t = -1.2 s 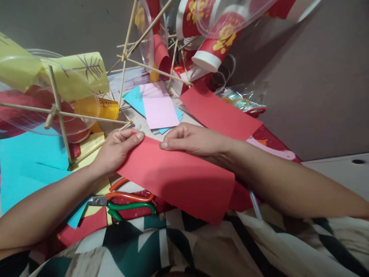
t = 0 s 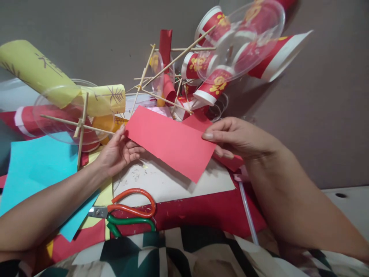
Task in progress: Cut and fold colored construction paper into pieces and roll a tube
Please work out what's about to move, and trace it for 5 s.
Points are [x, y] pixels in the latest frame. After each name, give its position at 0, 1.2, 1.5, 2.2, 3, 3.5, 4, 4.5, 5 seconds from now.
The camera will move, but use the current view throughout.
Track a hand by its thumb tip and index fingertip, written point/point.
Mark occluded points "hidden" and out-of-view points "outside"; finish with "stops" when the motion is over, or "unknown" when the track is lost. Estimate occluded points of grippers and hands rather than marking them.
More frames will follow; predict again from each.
red rectangular paper sheet: [170, 142] [164, 157] [185, 132] [158, 153] [169, 167] [174, 175] [183, 195] [178, 202] [166, 174]
left hand: [130, 125]/[138, 135] [153, 149]/[151, 150] [144, 141]/[144, 137] [148, 149]/[153, 146] [158, 155]/[158, 160] [146, 138]/[147, 136] [152, 153]/[154, 146] [156, 158]/[154, 160] [145, 144]/[142, 149]
right hand: [200, 139]/[213, 151] [172, 149]/[180, 155] [195, 128]/[195, 131] [184, 146]/[179, 133] [172, 144]/[179, 154] [173, 143]/[178, 150] [163, 166]/[171, 166] [159, 175]/[170, 174] [167, 173]/[166, 172]

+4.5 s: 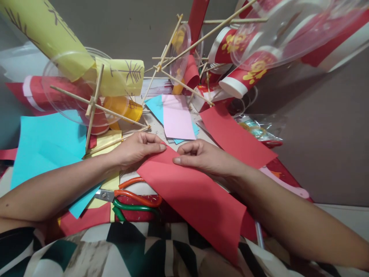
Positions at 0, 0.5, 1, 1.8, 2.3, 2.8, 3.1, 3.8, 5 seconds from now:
red rectangular paper sheet: [190, 196] [179, 166] [188, 141] [190, 132] [191, 141] [196, 142] [189, 127] [188, 124] [200, 118]
left hand: [170, 148]/[167, 150] [159, 131]/[155, 137] [153, 124]/[147, 127] [154, 127]/[150, 127] [160, 119]/[163, 127] [172, 146]/[163, 157] [167, 134]/[162, 139] [167, 137]/[164, 140] [173, 148]/[165, 156]
right hand: [172, 166]/[182, 167] [182, 165]/[179, 164] [216, 130]/[217, 125] [234, 102]/[234, 116] [230, 111]/[226, 118] [236, 111]/[233, 110] [233, 105]/[219, 117] [209, 124]/[211, 138] [217, 121]/[217, 136]

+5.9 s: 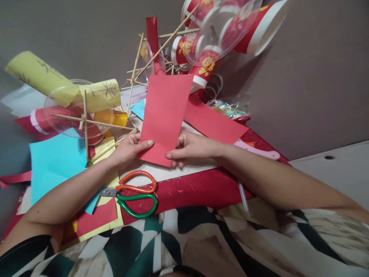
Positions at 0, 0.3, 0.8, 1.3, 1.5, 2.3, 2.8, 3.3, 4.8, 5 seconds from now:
red rectangular paper sheet: [164, 119] [156, 129] [142, 124] [157, 143] [159, 144] [155, 143] [155, 135] [115, 109] [140, 69] [142, 79]
scissors with orange and green handles: [122, 193] [122, 193] [122, 193] [122, 193] [122, 193] [122, 193] [122, 193] hidden [235, 182] [211, 182]
left hand: [156, 143]/[159, 141] [154, 141]/[157, 143] [143, 133]/[145, 135] [155, 146]/[155, 150] [155, 148]/[156, 152] [151, 143]/[153, 147] [147, 138]/[150, 144] [104, 115]/[106, 114] [128, 65]/[140, 65] [132, 75]/[141, 72]
right hand: [164, 160]/[168, 163] [165, 165]/[170, 169] [167, 175]/[176, 179] [176, 112]/[179, 129] [174, 116]/[185, 130] [169, 120]/[176, 138] [161, 159]/[167, 166] unknown

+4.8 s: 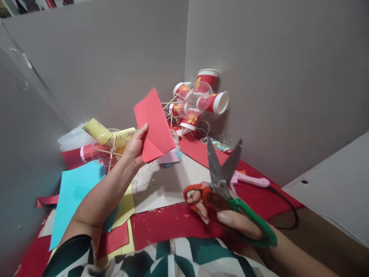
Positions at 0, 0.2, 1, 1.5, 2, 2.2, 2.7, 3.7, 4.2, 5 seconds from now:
red rectangular paper sheet: [154, 125] [155, 129] [154, 132] [155, 132] [154, 133] [154, 133] [154, 134] [154, 133] [153, 133] [152, 126]
scissors with orange and green handles: [222, 196] [207, 198] [196, 195] [196, 195] [197, 195] [196, 193] [195, 196] [197, 197] [196, 196] [195, 190]
left hand: [148, 124]/[154, 124] [149, 127]/[154, 125] [148, 129]/[151, 129] [149, 130]/[151, 129] [149, 130]/[152, 130] [149, 130]/[152, 130] [148, 131]/[151, 131] [148, 130]/[150, 131] [149, 130]/[150, 131] [150, 127]/[153, 130]
right hand: [215, 216]/[193, 199] [206, 215]/[187, 205] [191, 199]/[181, 206] [193, 197]/[182, 206] [193, 198]/[182, 207] [193, 197]/[182, 206] [193, 199]/[181, 207] [193, 197]/[181, 207] [191, 198]/[182, 208] [195, 188]/[178, 206]

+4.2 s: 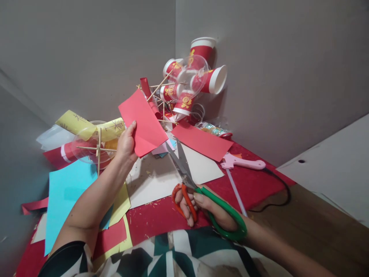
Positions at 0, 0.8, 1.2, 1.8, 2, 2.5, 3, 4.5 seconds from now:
red rectangular paper sheet: [142, 124] [138, 115] [137, 115] [134, 114] [134, 115] [133, 115] [134, 116] [136, 117]
scissors with orange and green handles: [192, 189] [191, 182] [190, 179] [188, 179] [188, 179] [188, 179] [188, 182] [188, 177]
right hand: [187, 192]/[177, 202] [190, 182]/[174, 201] [190, 178]/[172, 196] [196, 176]/[177, 202] [200, 176]/[179, 203] [198, 175]/[179, 205] [202, 175]/[178, 205] [200, 172]/[184, 204]

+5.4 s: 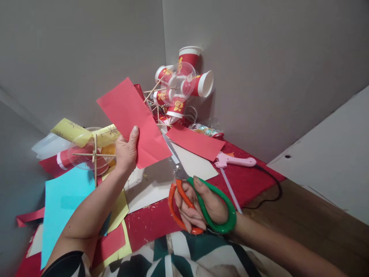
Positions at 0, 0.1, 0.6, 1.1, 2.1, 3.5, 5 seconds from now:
red rectangular paper sheet: [136, 125] [136, 125] [138, 126] [140, 127] [143, 130] stops
scissors with orange and green handles: [183, 179] [183, 179] [184, 177] [183, 176] [184, 171] [185, 164] [183, 162]
left hand: [136, 126]/[139, 126] [136, 126]/[139, 127] [139, 129]/[141, 127] [141, 129]/[143, 127] [145, 131]/[146, 129] [147, 133]/[148, 131] [144, 130]/[145, 129]
right hand: [190, 175]/[178, 204] [189, 176]/[177, 204] [193, 172]/[179, 204] [191, 172]/[176, 200] [195, 165]/[178, 194] [191, 156]/[180, 188] [194, 153]/[179, 190]

